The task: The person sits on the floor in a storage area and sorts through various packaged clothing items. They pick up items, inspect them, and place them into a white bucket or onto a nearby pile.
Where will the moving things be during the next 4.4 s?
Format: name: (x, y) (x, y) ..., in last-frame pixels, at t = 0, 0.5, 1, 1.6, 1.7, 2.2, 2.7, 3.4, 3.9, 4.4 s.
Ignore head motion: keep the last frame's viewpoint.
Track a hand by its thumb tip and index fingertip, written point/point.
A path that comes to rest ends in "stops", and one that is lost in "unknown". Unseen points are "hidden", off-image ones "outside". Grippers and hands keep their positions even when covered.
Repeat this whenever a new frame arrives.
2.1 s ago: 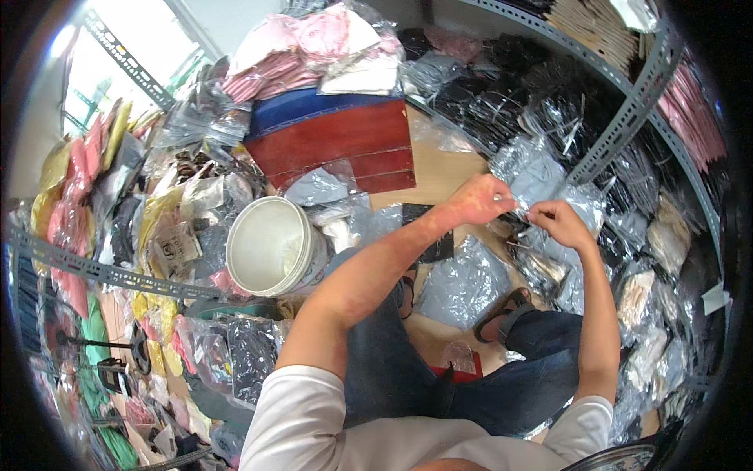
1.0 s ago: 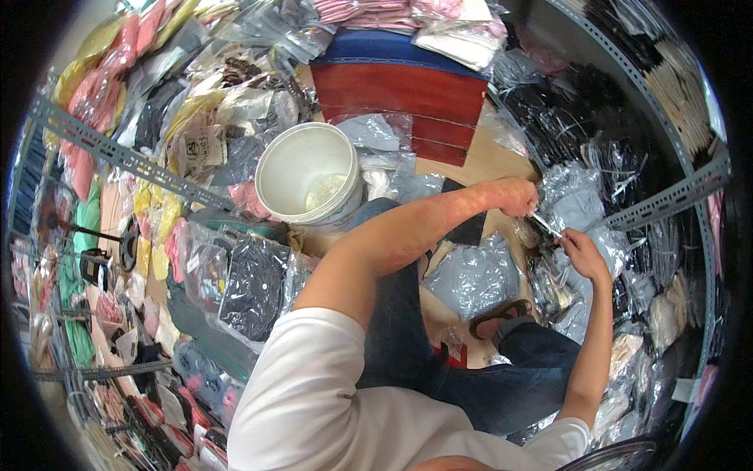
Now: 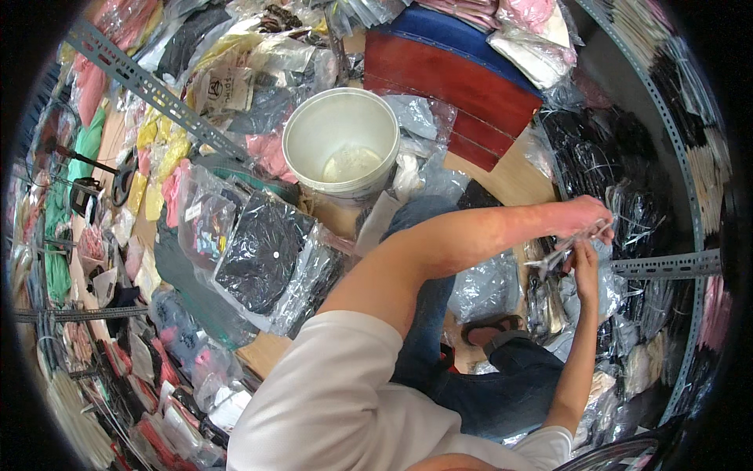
left hand: (609, 217)/(610, 225) (606, 234)/(606, 233) (523, 133)/(509, 117) (592, 225)/(595, 214) (614, 301)/(619, 291) (497, 454)/(505, 446) (493, 407)/(500, 399) (494, 415)/(500, 408) stops
right hand: (577, 240)/(567, 251) (568, 258)/(572, 239) (564, 267)/(564, 248) (627, 282)/(634, 274) (621, 346)/(629, 338) (417, 427)/(416, 426) (452, 398)/(456, 395) (436, 396)/(436, 394) (437, 391)/(436, 387) (421, 387)/(419, 386)

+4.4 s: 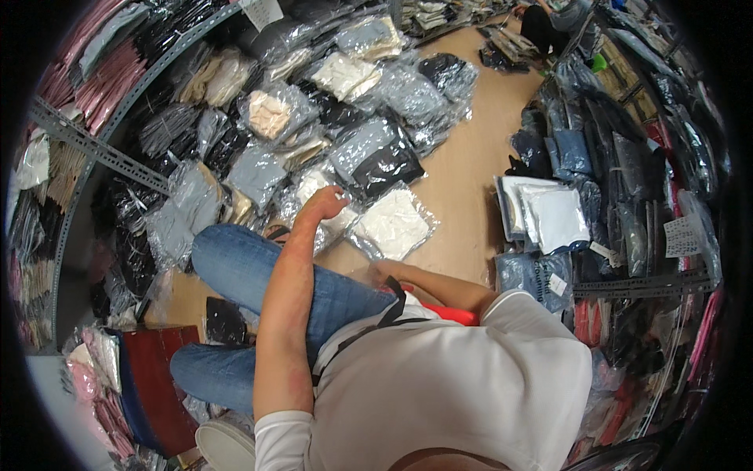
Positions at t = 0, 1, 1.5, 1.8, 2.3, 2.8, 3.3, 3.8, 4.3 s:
red low stool: (445, 312) (444, 313) (447, 316) (447, 313) (449, 313) (456, 306) (381, 315) (315, 319) (376, 336)
left hand: (348, 202)/(341, 193) (340, 198)/(333, 193) (343, 201)/(337, 201) (345, 202)/(337, 202) (345, 203)/(338, 200) (345, 178)/(339, 174) (140, 282)/(137, 273) (300, 382)/(309, 386) (362, 385)/(373, 393)
right hand: (374, 283)/(376, 283) (375, 283)/(374, 280) (383, 285)/(383, 284) (384, 280)/(384, 281) (381, 283)/(384, 287) (378, 280)/(379, 280) (363, 279)/(365, 279) (369, 274)/(373, 273) (339, 288)/(343, 282)

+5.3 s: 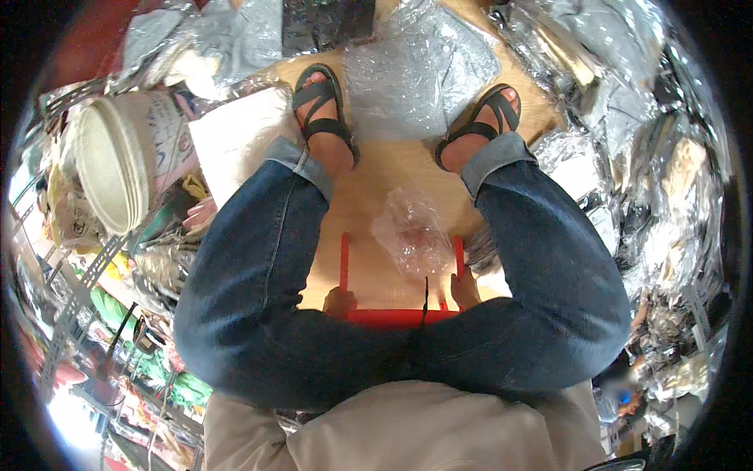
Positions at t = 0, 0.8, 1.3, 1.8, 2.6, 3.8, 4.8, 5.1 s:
red low stool: (400, 316) (410, 287) (416, 323) (438, 282) (402, 354) stops
bagged gray garment with white drawstring: (418, 77) (418, 77) (418, 77) (418, 77) (418, 77) (406, 90) (410, 54) (364, 37)
left hand: (354, 289)/(348, 296) (319, 304)/(317, 310) (325, 331)/(327, 336) (340, 306)/(342, 308) (207, 345)/(208, 338) (347, 257)/(331, 219) (333, 270)/(313, 230) (295, 252)/(264, 214)
right hand: (448, 165)/(456, 163) (487, 220)/(492, 220) (509, 242)/(511, 243) (532, 213)/(531, 212) (635, 270)/(638, 226) (431, 155)/(422, 124) (408, 87)/(404, 64) (431, 49)/(427, 23)

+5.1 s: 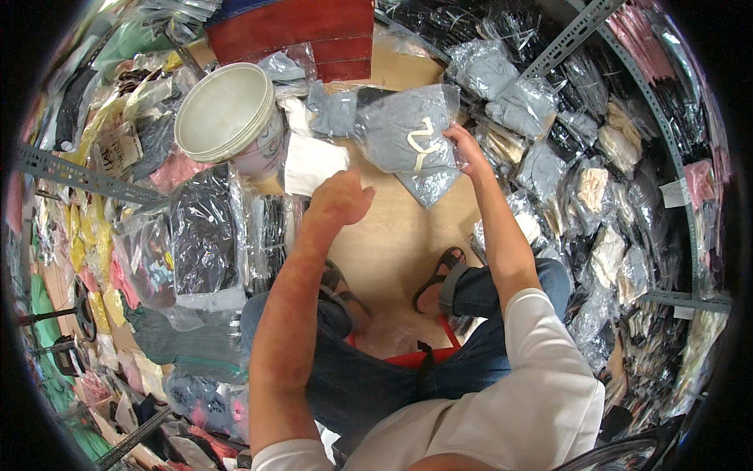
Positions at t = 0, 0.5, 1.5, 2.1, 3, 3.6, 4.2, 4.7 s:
bagged gray garment with white drawstring: (409, 130) (401, 122) (444, 170) (438, 161) stops
bagged white folded garment: (315, 165) (315, 165) (315, 165) (315, 165) (310, 155) (358, 188) (407, 231) (400, 224)
left hand: (373, 190)/(351, 175) (357, 133)/(355, 128) (423, 243)/(413, 232) (415, 161)/(411, 154) (359, 177)/(357, 168) (393, 205)/(393, 197) (381, 209)/(366, 202) (383, 200)/(365, 188)
right hand: (445, 131)/(441, 124) (481, 130)/(461, 116) (466, 170)/(463, 145) (348, 185)/(341, 167) (301, 183)/(296, 183) (378, 165)/(375, 157) (397, 216)/(388, 210) (392, 191)/(384, 187)

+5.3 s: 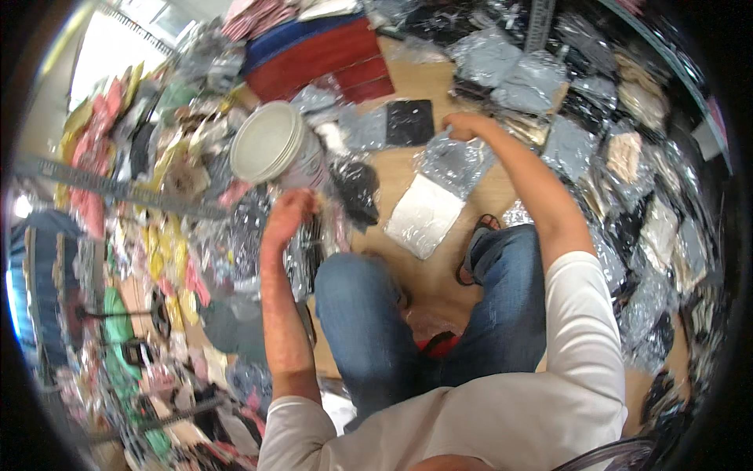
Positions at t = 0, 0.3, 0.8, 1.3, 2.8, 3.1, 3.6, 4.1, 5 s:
red low stool: (438, 344) (438, 344) (453, 339) (443, 330) (476, 275) stops
bagged black folded garment: (246, 235) (246, 235) (246, 235) (246, 235) (258, 231) (259, 222) (265, 145) (385, 106) (393, 88)
left hand: (307, 194)/(313, 197) (368, 336)/(367, 336) (390, 344)/(389, 345) (348, 343)/(348, 346) (254, 257)/(264, 281) (251, 253)/(253, 266) (239, 149)/(244, 148) (373, 115)/(371, 105) (245, 235)/(237, 232)
right hand: (451, 139)/(444, 130) (476, 135)/(469, 124) (462, 143)/(454, 133) (468, 149)/(459, 134) (436, 126)/(423, 118) (442, 143)/(428, 135) (414, 105)/(410, 125) (408, 69)/(392, 81) (413, 57)/(398, 66)

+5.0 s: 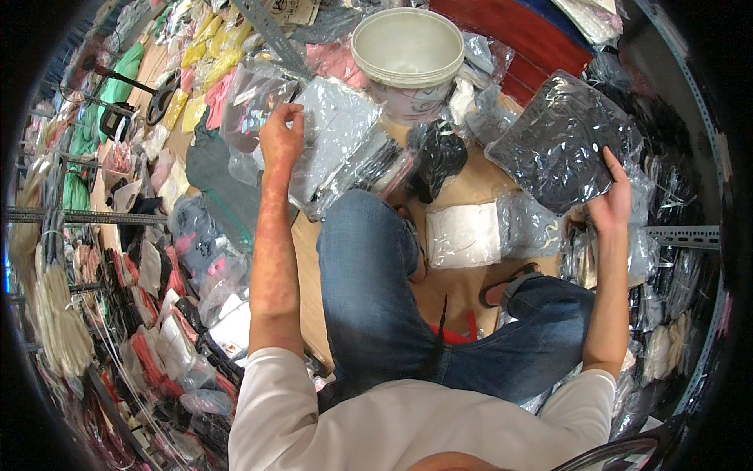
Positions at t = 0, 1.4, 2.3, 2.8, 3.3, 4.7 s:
bagged black folded garment: (562, 144) (565, 153) (560, 157) (557, 158) (556, 158) (558, 169)
bagged light gray folded garment: (332, 135) (321, 137) (317, 142) (294, 169) (287, 201) (307, 272)
bagged white folded garment: hidden hidden hidden (323, 126) (323, 126) (276, 113)
left hand: (303, 116)/(297, 105) (334, 151)/(324, 142) (300, 137)/(289, 137) (252, 193)/(251, 190) (277, 229)/(279, 219) (220, 104)/(231, 90)
right hand: (606, 153)/(590, 141) (604, 157)/(588, 148) (598, 158)/(582, 150) (592, 156)/(578, 150) (587, 155)/(571, 151) (589, 165)/(575, 160)

